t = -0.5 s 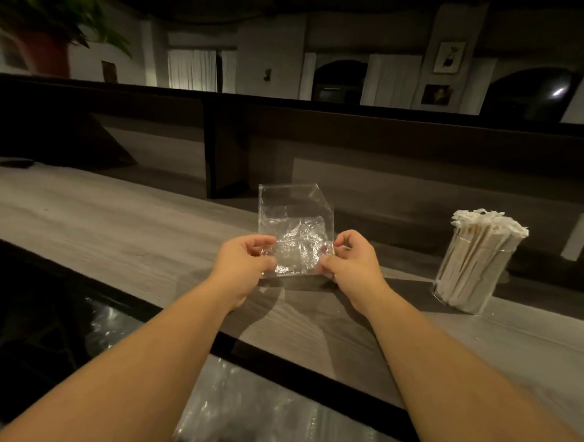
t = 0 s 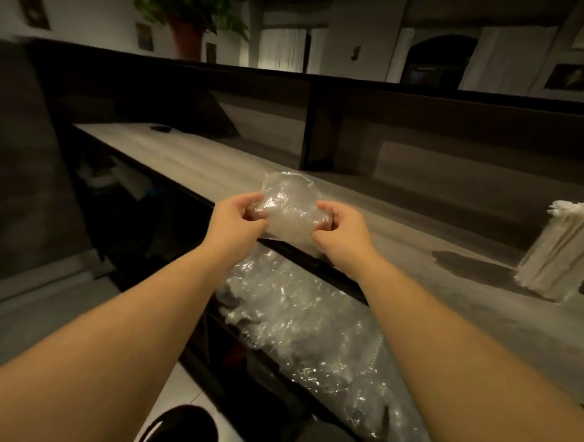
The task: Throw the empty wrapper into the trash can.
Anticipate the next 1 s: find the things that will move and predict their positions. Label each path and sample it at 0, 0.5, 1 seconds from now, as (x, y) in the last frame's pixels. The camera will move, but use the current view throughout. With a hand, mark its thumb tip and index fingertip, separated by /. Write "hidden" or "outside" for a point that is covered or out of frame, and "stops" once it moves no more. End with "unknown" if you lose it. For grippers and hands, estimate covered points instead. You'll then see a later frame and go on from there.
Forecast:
clear plastic wrapper: (290, 208) (143, 346) (169, 421)
left hand: (265, 223)/(259, 194) (115, 354)/(111, 362) (151, 429)/(141, 426)
right hand: (317, 236)/(317, 204) (176, 331)/(175, 341) (192, 410)/(188, 392)

